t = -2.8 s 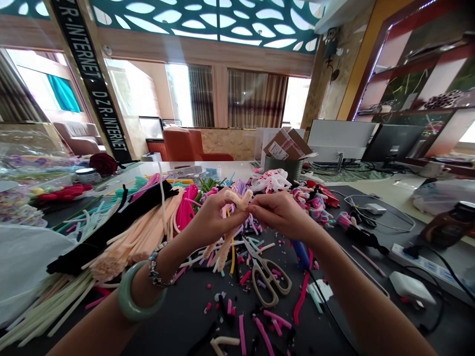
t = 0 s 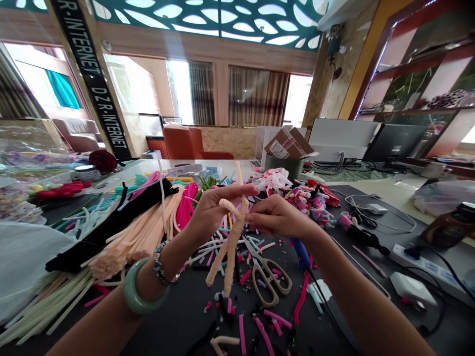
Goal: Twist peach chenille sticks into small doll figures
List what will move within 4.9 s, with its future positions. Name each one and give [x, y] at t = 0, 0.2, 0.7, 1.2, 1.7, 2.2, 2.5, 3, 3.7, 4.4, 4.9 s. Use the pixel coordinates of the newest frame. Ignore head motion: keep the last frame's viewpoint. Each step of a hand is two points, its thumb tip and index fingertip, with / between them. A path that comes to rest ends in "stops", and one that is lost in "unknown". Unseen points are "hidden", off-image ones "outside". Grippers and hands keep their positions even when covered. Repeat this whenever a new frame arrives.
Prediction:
peach chenille stick doll figure: [237, 225] [237, 222] [234, 221] [235, 217] [239, 219] [240, 220] [239, 220] [242, 222] [243, 224] [246, 221] [248, 217]
left hand: [242, 202]/[255, 189] [229, 197]/[257, 185] [210, 181]/[259, 187] [245, 201]/[243, 193] [246, 198]/[243, 210] [248, 195]/[245, 209] [247, 194]/[242, 210] [247, 196]/[244, 212] [247, 197]/[243, 215] [248, 205]/[246, 213] [249, 205]/[245, 215]
right hand: [246, 218]/[264, 234] [247, 215]/[266, 233] [244, 213]/[245, 223] [245, 206]/[246, 214] [247, 205]/[253, 205] [250, 204]/[257, 207] [252, 202]/[251, 204] [250, 214]/[251, 210] [248, 214]/[251, 210] [253, 213]/[253, 204] [250, 208]/[256, 192]

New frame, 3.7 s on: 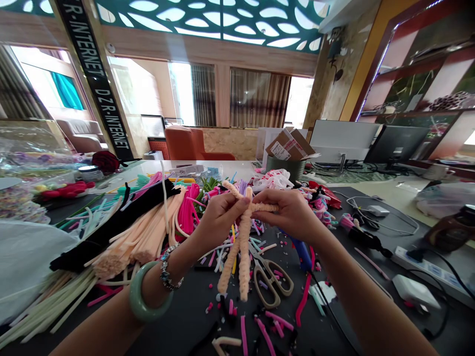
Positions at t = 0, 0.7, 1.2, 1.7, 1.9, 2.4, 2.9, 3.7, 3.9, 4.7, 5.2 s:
peach chenille stick doll figure: [245, 224] [248, 222] [250, 218] [253, 215] stops
left hand: [250, 198]/[245, 216] [250, 206]/[248, 214] [251, 206]/[248, 216] [243, 197]/[245, 217] [243, 197]/[247, 212] [244, 203]/[258, 212] [246, 207]/[263, 213] [250, 204]/[260, 209] [250, 205]/[259, 212] stops
right hand: [250, 215]/[253, 211] [255, 214]/[255, 205] [253, 208]/[258, 194] [256, 203]/[261, 191] [257, 202]/[261, 191] [257, 203]/[263, 197] [259, 202]/[265, 197] [260, 198]/[267, 196] [259, 200]/[264, 192] [263, 207]/[256, 191] [267, 208]/[254, 191]

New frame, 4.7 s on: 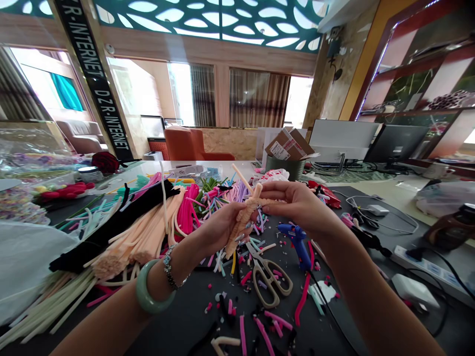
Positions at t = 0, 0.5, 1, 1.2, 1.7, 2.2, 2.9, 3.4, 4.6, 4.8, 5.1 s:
left hand: [247, 206]/[257, 213] [248, 206]/[256, 216] [252, 209]/[258, 220] [253, 210]/[260, 221] [252, 206]/[258, 221] [253, 203]/[256, 220] [251, 203]/[255, 220] [244, 200]/[248, 217] [244, 197]/[239, 221] [246, 199]/[241, 222] [248, 204]/[240, 225]
right hand: [261, 207]/[254, 191] [265, 208]/[252, 191] [264, 212]/[252, 198] [265, 211]/[254, 201] [262, 209]/[254, 205] [260, 193]/[255, 203] [254, 214]/[250, 201] [250, 213]/[256, 220] [254, 202]/[263, 214] [252, 207]/[258, 217] [254, 216]/[249, 218]

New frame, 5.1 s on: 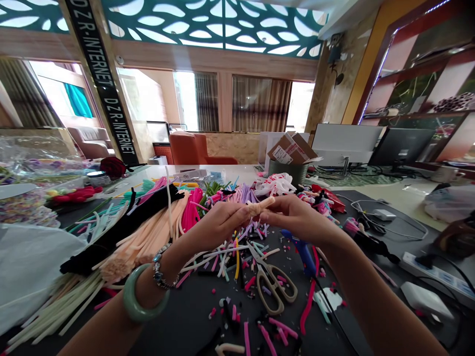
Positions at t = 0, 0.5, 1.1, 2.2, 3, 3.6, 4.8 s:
peach chenille stick doll figure: [252, 212] [253, 214] [253, 217] [250, 223] [251, 229] [246, 229] [251, 229]
right hand: [258, 220]/[253, 223] [258, 219]/[255, 220] [258, 220]/[256, 216] [258, 221]/[255, 216] [259, 221]/[257, 212] [258, 214]/[253, 208] [259, 214]/[258, 213]

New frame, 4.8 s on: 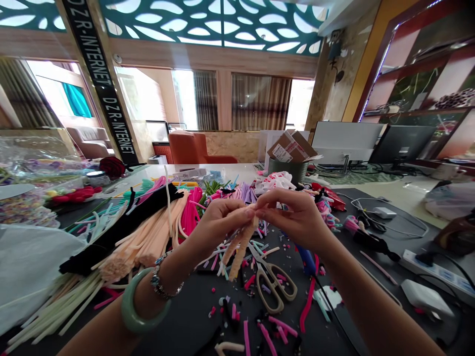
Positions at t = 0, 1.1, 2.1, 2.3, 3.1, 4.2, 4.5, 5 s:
peach chenille stick doll figure: [249, 228] [248, 207] [237, 233] [238, 243] [241, 255] [248, 252] [248, 248] [251, 246]
left hand: [255, 210]/[251, 226] [258, 217]/[253, 220] [244, 232]/[234, 235] [245, 239]/[230, 241] [239, 232]/[232, 238] [247, 232]/[247, 234] [254, 233]/[249, 231] [252, 227]/[254, 227]
right hand: [257, 213]/[257, 212] [256, 207]/[255, 202] [248, 215]/[248, 220] [249, 217]/[248, 226] [243, 239]/[249, 244] [245, 236]/[253, 247] [247, 231]/[253, 241] [251, 221]/[256, 235]

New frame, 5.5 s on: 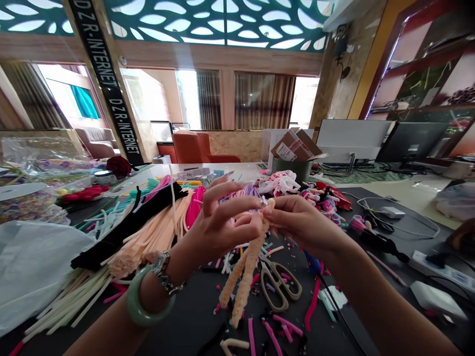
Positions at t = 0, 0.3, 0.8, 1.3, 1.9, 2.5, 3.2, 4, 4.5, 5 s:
peach chenille stick doll figure: [258, 237] [256, 224] [262, 206] [257, 211] [252, 220] [251, 230] [256, 230] [259, 226] [254, 231] [253, 237]
left hand: [249, 216]/[257, 228] [253, 214]/[253, 212] [264, 209]/[259, 208] [264, 213]/[260, 210] [259, 214]/[258, 212] [263, 214]/[256, 205] [260, 209]/[259, 209] [264, 214]/[260, 208] [263, 214]/[265, 224] [265, 224]/[259, 234]
right hand: [261, 211]/[264, 223] [262, 208]/[263, 217] [269, 209]/[267, 205] [264, 214]/[262, 210] [259, 215]/[262, 224] [260, 210]/[265, 225] [265, 203]/[268, 224] [270, 200]/[268, 203] [262, 208]/[259, 210] [259, 213]/[257, 215]

